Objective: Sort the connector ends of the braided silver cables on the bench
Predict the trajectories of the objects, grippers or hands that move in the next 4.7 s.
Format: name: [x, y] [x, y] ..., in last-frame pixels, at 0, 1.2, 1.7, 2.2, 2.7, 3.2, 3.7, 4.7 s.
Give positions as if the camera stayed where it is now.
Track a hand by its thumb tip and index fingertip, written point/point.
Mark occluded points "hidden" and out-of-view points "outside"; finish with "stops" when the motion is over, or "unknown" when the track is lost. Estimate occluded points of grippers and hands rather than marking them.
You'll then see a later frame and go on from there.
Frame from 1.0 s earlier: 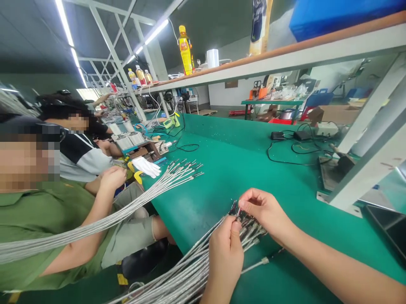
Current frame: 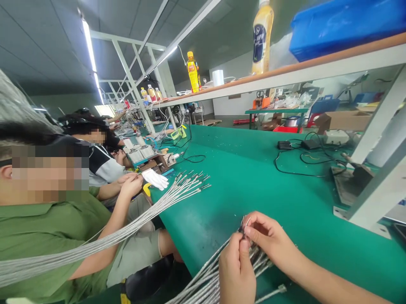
braided silver cable: [244, 235] [247, 240] [247, 246] [246, 243] [250, 242] [244, 237] stops
left hand: [244, 239]/[251, 246] [243, 248]/[249, 243] [245, 250]/[251, 264] [246, 249]/[252, 249] [247, 249]/[251, 261] [244, 242]/[251, 245] [246, 242]/[252, 242] [244, 242]/[250, 240]
right hand: [246, 227]/[248, 232] [248, 226]/[264, 251] [271, 194]/[286, 216] [245, 237]/[265, 261] [258, 210]/[275, 239] [255, 224]/[250, 218] [256, 226]/[252, 229] [254, 232]/[248, 235]

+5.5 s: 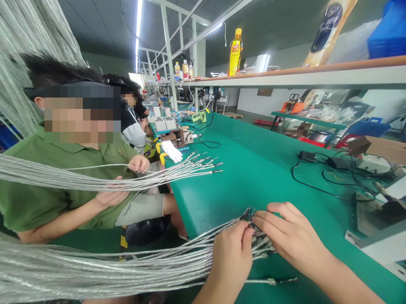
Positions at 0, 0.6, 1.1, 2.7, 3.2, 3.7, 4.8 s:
braided silver cable: [251, 224] [252, 225] [253, 227] [253, 227] [238, 181] [222, 136] [206, 176]
right hand: [264, 227]/[253, 222] [266, 219]/[259, 219] [261, 227]/[254, 228] [256, 214]/[263, 226] unknown

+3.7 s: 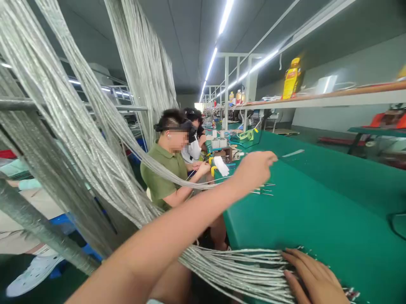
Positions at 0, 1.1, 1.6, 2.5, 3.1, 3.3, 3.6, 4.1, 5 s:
braided silver cable: [273, 159] [251, 195] [270, 220] [267, 214] [262, 216] stops
braided silver cable: hidden hidden hidden hidden hidden hidden hidden [296, 257] [308, 269]
left hand: [269, 163]/[277, 162] [257, 198]/[253, 197] [280, 245]/[279, 224] [269, 214]/[266, 212] outside outside unknown

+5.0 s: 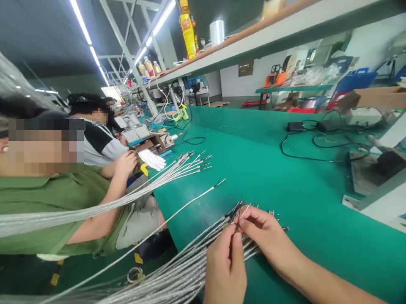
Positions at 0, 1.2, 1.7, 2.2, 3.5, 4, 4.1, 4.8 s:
left hand: [238, 234]/[243, 226] [144, 145]/[147, 147] [133, 142]/[145, 143] [204, 191]/[205, 183] [244, 226]/[241, 242] [243, 230]/[242, 228] [242, 231]/[242, 228] [239, 228]/[245, 241]

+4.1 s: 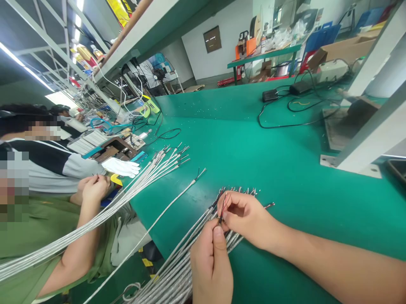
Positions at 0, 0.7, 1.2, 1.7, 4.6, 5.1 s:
left hand: [221, 226]/[224, 220] [217, 225]/[228, 234] stops
right hand: [220, 220]/[227, 219] [218, 217]/[224, 223] [220, 217]/[223, 221] [224, 210]/[222, 212] unknown

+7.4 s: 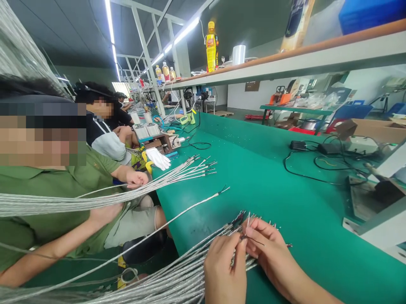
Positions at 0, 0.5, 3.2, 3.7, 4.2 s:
braided silver cable: [243, 237] [242, 238] [254, 254] [252, 253] [247, 252]
right hand: [247, 228]/[249, 236] [248, 231]/[248, 241] [263, 228]/[270, 262] [270, 217]/[271, 250] [267, 223]/[254, 239]

